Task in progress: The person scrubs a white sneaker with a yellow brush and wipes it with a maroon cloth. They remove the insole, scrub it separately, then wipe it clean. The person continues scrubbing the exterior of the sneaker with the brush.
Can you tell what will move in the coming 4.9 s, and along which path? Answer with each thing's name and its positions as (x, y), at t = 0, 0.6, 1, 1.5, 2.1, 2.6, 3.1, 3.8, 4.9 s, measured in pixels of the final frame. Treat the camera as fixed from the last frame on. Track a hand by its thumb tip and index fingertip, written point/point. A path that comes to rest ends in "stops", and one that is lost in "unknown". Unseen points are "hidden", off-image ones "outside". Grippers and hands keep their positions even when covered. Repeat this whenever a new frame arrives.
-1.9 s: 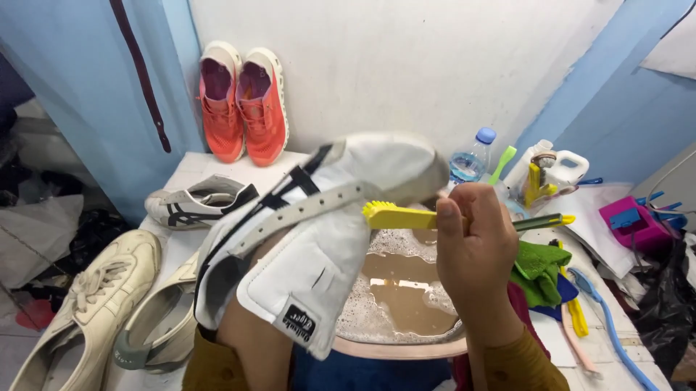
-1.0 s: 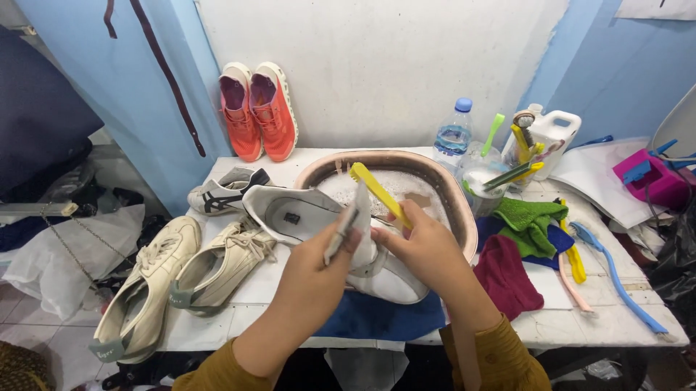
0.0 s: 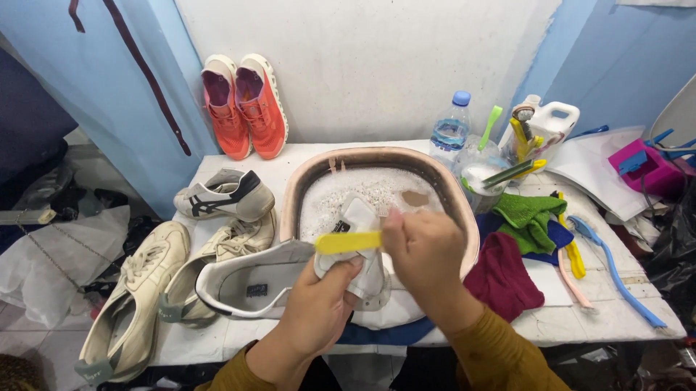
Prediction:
white sneaker with black stripes: (304, 277) (301, 276) (308, 272) (311, 270) (312, 269) (314, 270) (335, 271) (343, 265) (333, 269)
yellow brush: (364, 240) (379, 235) (404, 205) (396, 219) (397, 224) (407, 206) (407, 231) (382, 278) (378, 261)
left hand: (358, 253)/(363, 232) (363, 259)/(373, 245) (363, 251)/(360, 204) (364, 247)/(371, 216) (365, 253)/(368, 219) (361, 258)/(370, 231) (327, 221)/(364, 209) (326, 197)/(353, 173) (329, 214)/(378, 207)
right hand: (404, 201)/(405, 241) (415, 208)/(423, 252) (420, 209)/(420, 251) (427, 205)/(428, 249) (414, 213)/(413, 252) (428, 206)/(428, 250) (441, 202)/(446, 247) (412, 216)/(423, 238) (411, 218)/(419, 240)

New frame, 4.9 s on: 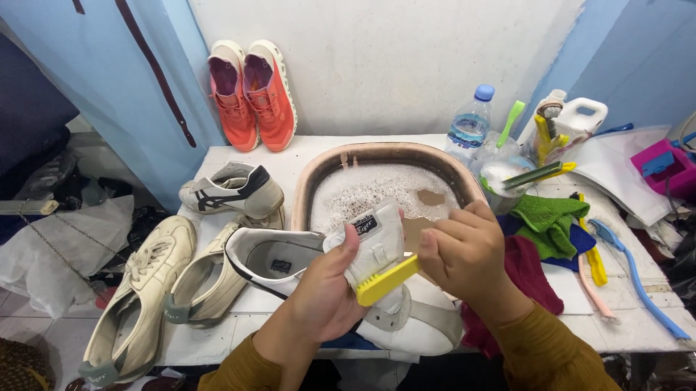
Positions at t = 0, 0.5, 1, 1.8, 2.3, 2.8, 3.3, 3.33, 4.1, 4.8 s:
white sneaker with black stripes: (350, 280) (358, 280) (359, 278) (360, 285) (366, 286) (363, 286) (365, 288) (364, 286) (356, 282) (366, 287)
yellow brush: (398, 273) (413, 237) (417, 222) (369, 285) (368, 232) (362, 211) (366, 226) (367, 232) (586, 259) (607, 302)
maroon cloth: (527, 277) (527, 277) (527, 277) (527, 277) (527, 277) (527, 277) (527, 277) (527, 277) (527, 277) (568, 301)
left hand: (348, 222)/(398, 214) (347, 213)/(409, 227) (346, 214)/(411, 228) (346, 213)/(381, 200) (351, 214)/(410, 241) (347, 214)/(402, 240) (341, 214)/(401, 240) (339, 213)/(403, 241) (339, 226)/(388, 206) (328, 221)/(396, 210)
right hand: (436, 229)/(442, 251) (432, 216)/(433, 240) (439, 214)/(438, 240) (385, 226)/(405, 233) (367, 203)/(391, 207) (365, 191)/(393, 192) (368, 197)/(398, 203) (373, 200)/(397, 209) (589, 272)/(595, 283) (603, 306)/(597, 310)

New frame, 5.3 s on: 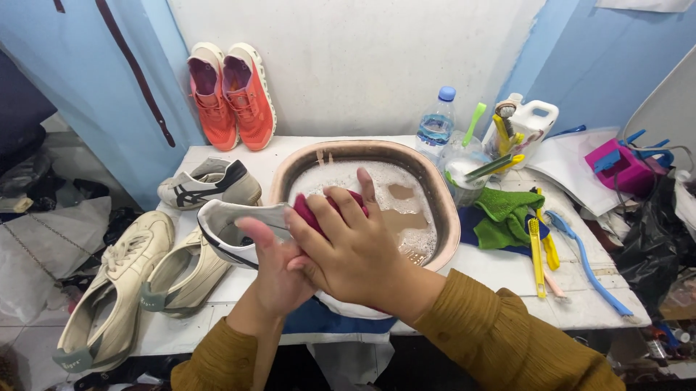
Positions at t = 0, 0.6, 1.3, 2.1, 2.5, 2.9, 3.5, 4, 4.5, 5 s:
white sneaker with black stripes: (283, 241) (289, 255) (284, 241) (291, 234) (293, 239) (275, 249) (302, 248) (312, 250) (317, 255) (322, 260)
maroon cloth: (326, 212) (358, 266) (335, 278) (292, 300) (355, 287) (319, 308) (356, 241) (387, 321) (478, 274) (482, 284)
left hand: (248, 221)/(346, 199) (294, 246)/(364, 219) (308, 233)/(350, 224) (311, 227)/(358, 215) (333, 232)/(349, 216) (298, 219)/(342, 228) (276, 206)/(336, 180) (276, 209)/(336, 183) (251, 214)/(328, 178) (261, 222)/(334, 189)
right hand: (290, 265)/(276, 203) (313, 185)/(326, 210) (283, 250)/(281, 199) (257, 274)/(267, 250) (421, 175)/(380, 187) (281, 219)/(296, 219) (391, 232)/(408, 187) (398, 307)/(410, 315) (458, 282)/(471, 267) (416, 299)/(415, 303)

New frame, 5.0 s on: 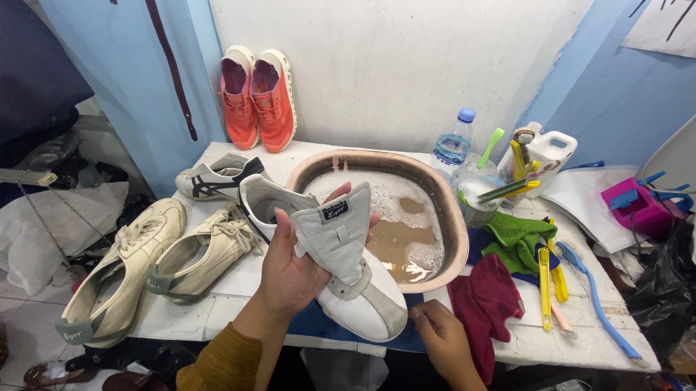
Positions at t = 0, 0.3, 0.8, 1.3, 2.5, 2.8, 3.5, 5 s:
white sneaker with black stripes: (328, 255) (330, 264) (330, 259) (330, 258) (314, 257) (298, 266) (291, 299) (332, 257)
left hand: (275, 210)/(348, 188) (294, 217)/(351, 188) (302, 220)/(366, 204) (306, 218)/(367, 204) (404, 334)/(424, 261) (416, 310)/(417, 239) (414, 285)/(390, 248) (272, 150)/(256, 133)
right hand: (416, 312)/(414, 317) (437, 299)/(425, 305) (448, 292)/(435, 302) (448, 293)/(434, 302) (443, 299)/(430, 304) (442, 298)/(429, 305) (393, 335)/(392, 302) (335, 228)/(348, 210)

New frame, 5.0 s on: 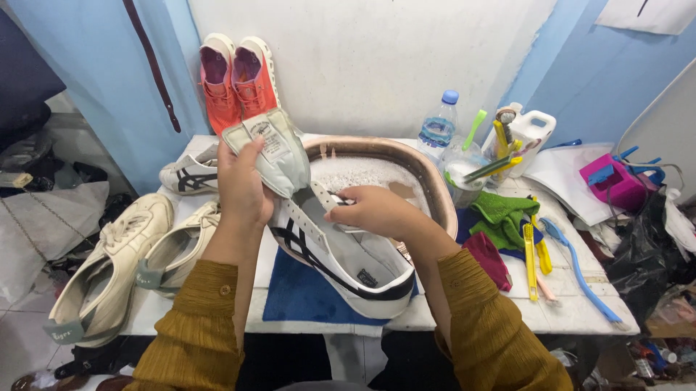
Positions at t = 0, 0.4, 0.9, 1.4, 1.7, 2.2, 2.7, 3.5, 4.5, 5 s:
white sneaker with black stripes: (326, 239) (310, 219) (311, 203) (301, 182) (298, 183) (302, 188) (303, 197) (304, 195) (311, 215) (310, 215)
yellow brush: (531, 261) (531, 261) (531, 261) (531, 261) (531, 261) (531, 261) (531, 261) (557, 235) (479, 158) (371, 112)
left hand: (260, 134)/(243, 118) (238, 122)/(237, 109) (264, 89)/(289, 81) (258, 91)/(294, 78) (250, 90)/(291, 72) (244, 90)/(280, 76) (264, 101)/(280, 85) (253, 94)/(268, 77) (296, 116)/(308, 102) (306, 121)/(302, 126)
right hand: (328, 209)/(340, 192) (310, 193)/(318, 184) (340, 222)/(331, 188) (378, 234)/(346, 220) (375, 237)/(343, 223) (405, 204)/(391, 173) (508, 143)/(511, 140) (552, 251)/(555, 253) (476, 150)/(477, 163) (366, 101)/(389, 107)

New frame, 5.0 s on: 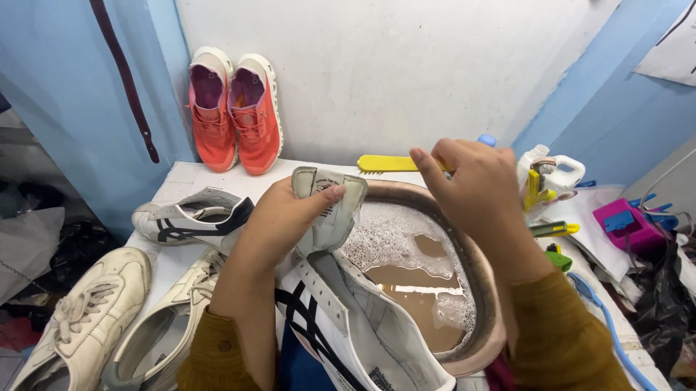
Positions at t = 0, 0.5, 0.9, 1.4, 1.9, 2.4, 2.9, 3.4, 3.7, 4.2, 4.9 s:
white sneaker with black stripes: (343, 310) (351, 304) (349, 306) (354, 307) (354, 306) (352, 304) (350, 301) (353, 300) (356, 299) (357, 301) (360, 304)
yellow brush: (405, 164) (369, 210) (411, 172) (390, 185) (399, 192) (387, 201) (372, 222) (379, 212) (397, 187) (397, 193) (403, 195)
left hand: (341, 188)/(328, 186) (353, 190)/(348, 191) (347, 187)/(345, 191) (355, 189)/(355, 192) (361, 194)/(365, 196) (353, 188)/(356, 192) (352, 185)/(354, 189) (353, 186)/(352, 186) (349, 188)/(352, 190) (352, 189)/(355, 191) (360, 190)/(365, 195)
right hand: (416, 163)/(438, 168) (392, 183)/(408, 208) (437, 162)/(440, 195) (419, 173)/(423, 203) (424, 174)/(424, 207) (425, 169)/(421, 203) (408, 185)/(415, 213) (405, 185)/(409, 219) (418, 178)/(425, 204) (426, 171)/(428, 206) (425, 170)/(434, 201)

